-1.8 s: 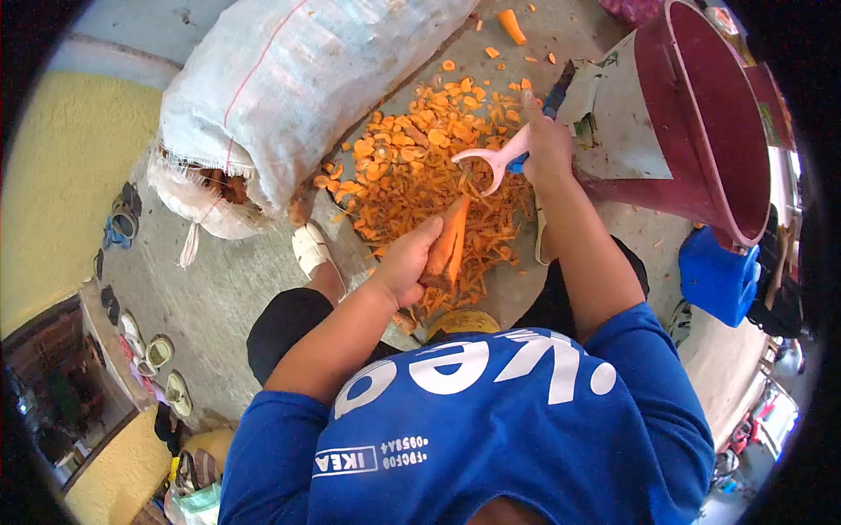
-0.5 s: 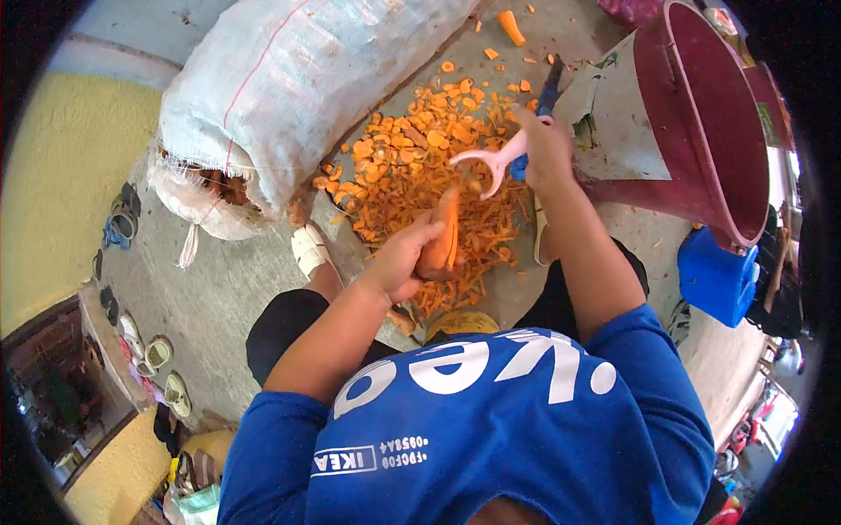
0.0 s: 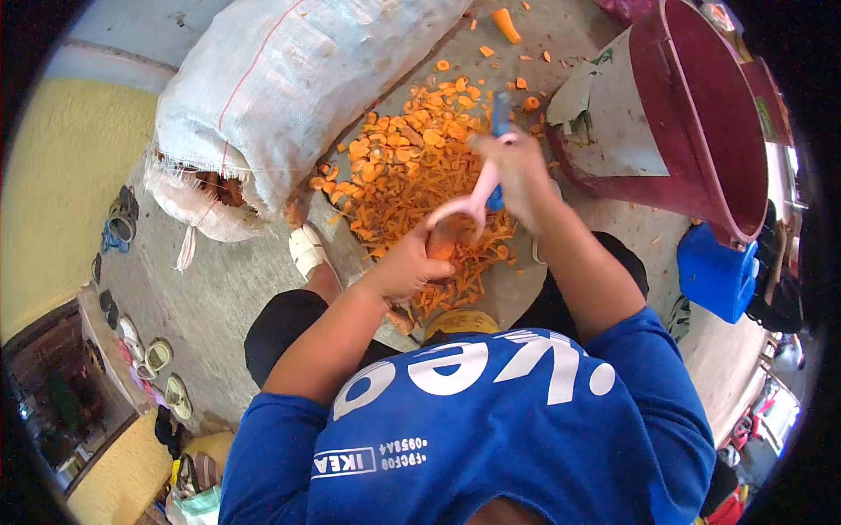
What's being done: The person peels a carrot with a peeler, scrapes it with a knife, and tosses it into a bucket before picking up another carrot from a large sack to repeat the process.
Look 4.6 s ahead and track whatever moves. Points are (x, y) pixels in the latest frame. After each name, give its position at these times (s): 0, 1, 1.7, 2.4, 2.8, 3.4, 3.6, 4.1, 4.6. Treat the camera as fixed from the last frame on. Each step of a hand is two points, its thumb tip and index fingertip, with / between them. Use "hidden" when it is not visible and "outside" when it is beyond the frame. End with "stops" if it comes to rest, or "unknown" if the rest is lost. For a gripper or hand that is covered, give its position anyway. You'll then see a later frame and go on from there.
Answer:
large split carrot: (444, 240) (446, 235) (446, 238) (444, 231) (438, 234) (446, 234) (443, 245) (401, 203) (407, 211)
pink Y-shaped peeler: (476, 201) (501, 162) (489, 175) (497, 165) (481, 187) (497, 164) (470, 210) (467, 196) hidden
blue-handled knife: (499, 138) (539, 112) (520, 112) (535, 109) (511, 119) (536, 111) (490, 130) (442, 171) (449, 189)
left hand: (456, 274)/(459, 219) (461, 285)/(454, 227) (461, 281)/(446, 231) (426, 256)/(429, 224) (448, 266)/(432, 216) (458, 278)/(444, 236) (455, 275)/(447, 232) (414, 230)/(387, 203) (411, 232)/(397, 201)
right hand: (474, 140)/(486, 141) (509, 112)/(522, 118) (493, 120)/(505, 126) (501, 115)/(515, 122) (483, 124)/(495, 132) (504, 109)/(516, 115) (466, 138)/(479, 141) (447, 196)/(465, 184) (470, 210)/(473, 200)

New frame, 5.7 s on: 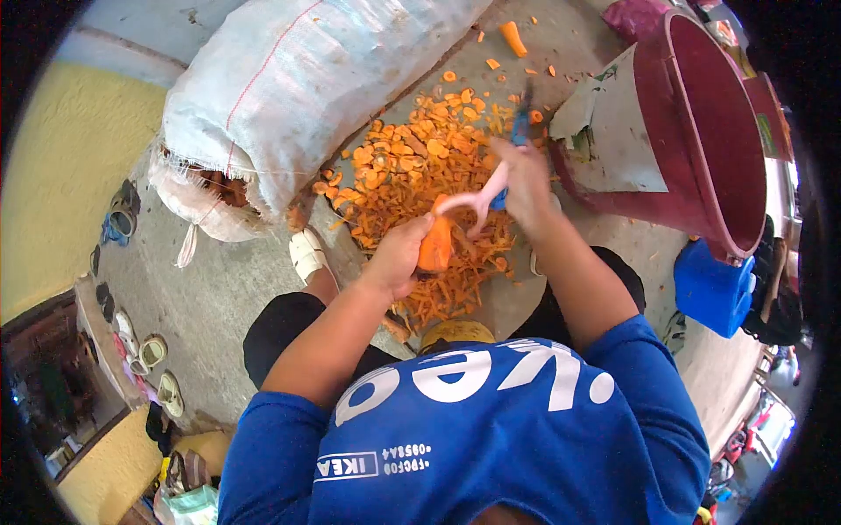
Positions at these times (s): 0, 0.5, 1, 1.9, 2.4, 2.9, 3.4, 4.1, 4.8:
large split carrot: (436, 239) (428, 237) (436, 237) (435, 231) (430, 237) (419, 227) (420, 231) (414, 226) (434, 239)
pink Y-shaped peeler: (482, 198) (478, 210) (475, 214) (492, 186) (484, 195) (480, 200) (468, 228) (475, 207) (479, 206)
blue-handled knife: (519, 135) (508, 136) (498, 143) (537, 130) (525, 126) (515, 132) (498, 143) (514, 135) (516, 135)
left hand: (426, 215)/(444, 221) (418, 217)/(439, 219) (422, 217)/(437, 219) (419, 214)/(439, 218) (429, 215)/(440, 216) (413, 206)/(425, 211) (412, 210)/(430, 212) (404, 204)/(421, 206) (431, 221)/(444, 214)
right hand: (493, 141)/(501, 146) (485, 146)/(493, 151) (477, 152)/(489, 156) (510, 130)/(520, 141) (495, 133)/(504, 141) (494, 133)/(502, 146) (471, 155)/(480, 161) (488, 139)/(496, 148) (491, 137)/(501, 147)

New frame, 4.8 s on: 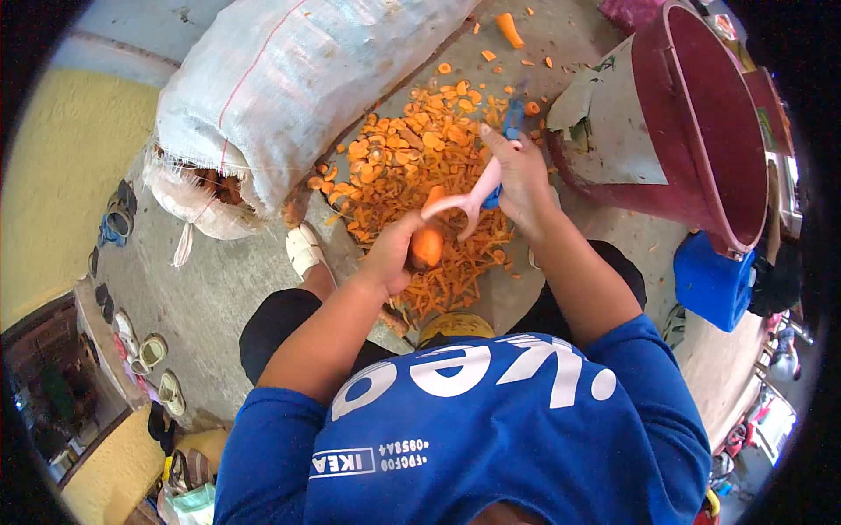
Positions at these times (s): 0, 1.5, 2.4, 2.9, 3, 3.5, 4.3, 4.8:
large split carrot: (428, 234) (388, 214) (397, 224) (396, 228) (396, 229) (396, 229) (404, 226) (403, 227)
pink Y-shaped peeler: (474, 199) (470, 266) (525, 222) (524, 218) (523, 219) (522, 216) (530, 209) (522, 224)
blue-handled knife: (511, 126) (433, 196) (442, 206) (437, 211) (435, 210) (436, 206) (447, 197) (436, 205)
left hand: (425, 215)/(439, 208) (389, 193)/(389, 172) (422, 221)/(412, 201) (418, 221)/(416, 205) (419, 221)/(418, 206) (416, 227)/(412, 221) (424, 228)/(420, 221) (425, 228)/(417, 223)
right hand: (485, 129)/(496, 139) (428, 224)/(439, 216) (472, 218)/(471, 209) (469, 218)/(466, 210) (467, 218)/(465, 210) (469, 212)/(467, 205) (479, 204)/(475, 196) (467, 211)/(466, 206)

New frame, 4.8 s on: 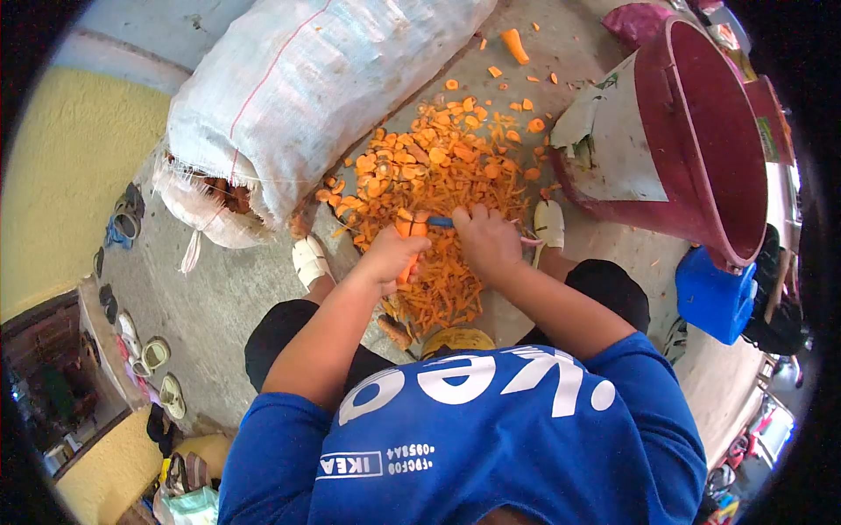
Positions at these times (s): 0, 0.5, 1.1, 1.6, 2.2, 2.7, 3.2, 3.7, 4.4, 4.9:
large split carrot: (409, 243) (455, 261) (408, 219) (449, 269) (401, 223) (401, 213) stops
pink Y-shaped peeler: (524, 241) (528, 245) hidden hidden (486, 252) (472, 277) (474, 283) (471, 292) (482, 288) (474, 296)
blue-handled knife: (442, 222) (453, 214) (449, 214) (459, 211) (467, 183) (443, 211) (441, 217) (436, 223) (442, 223) (437, 228)
left hand: (430, 244)/(423, 240) (461, 301)/(472, 267) (432, 237)/(419, 212) (457, 313)/(459, 276) (390, 199)/(412, 198) (377, 189)/(398, 184) (386, 198)/(390, 175) (393, 197)/(395, 178) (390, 189)/(395, 175) (391, 189)/(398, 178)
right hand: (471, 229)/(470, 224) (473, 226)/(476, 217) (457, 228)/(470, 217) (484, 225)/(485, 218) (460, 214)/(474, 201) (440, 247)/(447, 229) (440, 251)/(448, 228) (437, 260)/(447, 234) (445, 259)/(456, 235) (440, 263)/(453, 243)

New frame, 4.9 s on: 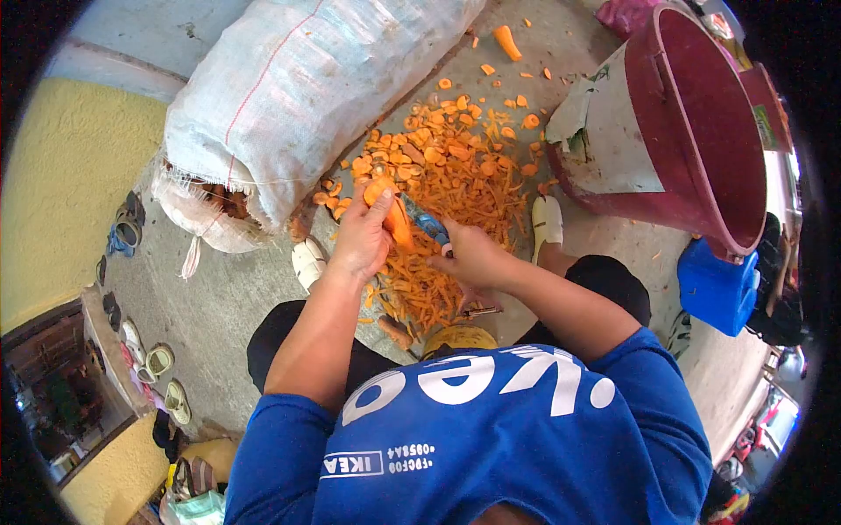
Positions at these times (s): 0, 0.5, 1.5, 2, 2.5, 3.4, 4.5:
large split carrot: (390, 213) (389, 213) (392, 208) (376, 191) (386, 193) (392, 204) (390, 194)
pink Y-shaped peeler: (469, 293) (470, 292) (502, 268) (463, 226) hidden hidden hidden
blue-handled knife: (430, 226) (427, 229) (443, 214) (442, 199) (438, 209) (436, 214) (444, 211)
left hand: (382, 189)/(389, 178) (379, 187)/(384, 177) (381, 196)/(383, 177) (378, 193)/(357, 171) (397, 201)/(370, 174) (395, 206)/(386, 182) (393, 198)/(376, 175)
right hand: (434, 261)/(447, 240) (433, 262)/(445, 241) (456, 247)/(465, 233) (443, 229)/(461, 210) (446, 233)/(459, 216) (461, 227)/(462, 217) (463, 228)/(469, 220)

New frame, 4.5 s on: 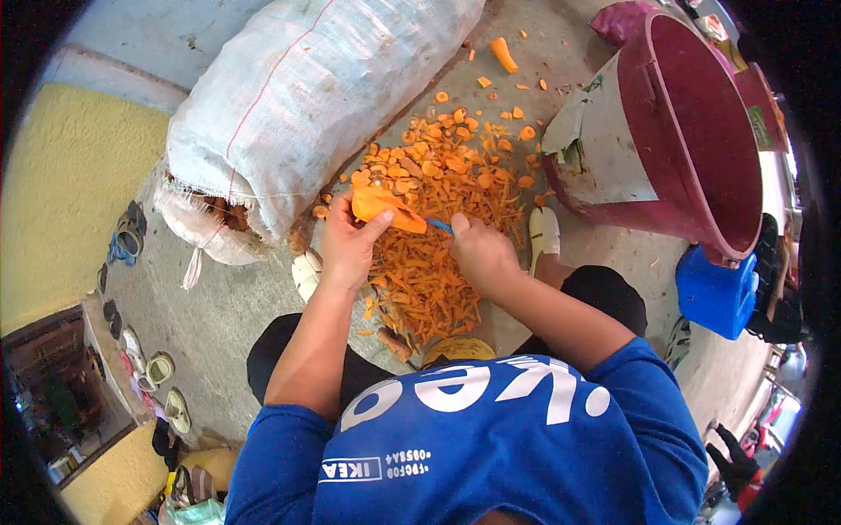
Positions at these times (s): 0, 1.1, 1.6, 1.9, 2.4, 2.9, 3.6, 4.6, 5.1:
large split carrot: (386, 210) (386, 217) (388, 223) (390, 220) (388, 218) (385, 211) (388, 215) (367, 298) (365, 298)
pink Y-shaped peeler: hidden (487, 294) (483, 304) (491, 302) (493, 296) (467, 242) hidden (469, 347) (474, 358)
blue-handled knife: (440, 226) (440, 235) (434, 241) (437, 239) (438, 236) (445, 217) (435, 227) (430, 299) (428, 303)
left hand: (389, 214)/(372, 191) (384, 218)/(371, 182) (384, 216)/(377, 187) (391, 216)/(381, 184) (397, 225)/(381, 184) (378, 213)/(360, 183) (386, 216)/(364, 194) (355, 304)/(342, 261) (354, 299)/(344, 257)
right hand: (458, 242)/(465, 234) (445, 268)/(451, 248) (439, 279)/(446, 261) (446, 279)/(457, 263) (447, 272)/(459, 257) (450, 247)/(464, 229) (464, 242)/(463, 232) (431, 329)/(446, 304) (433, 336)/(440, 311)

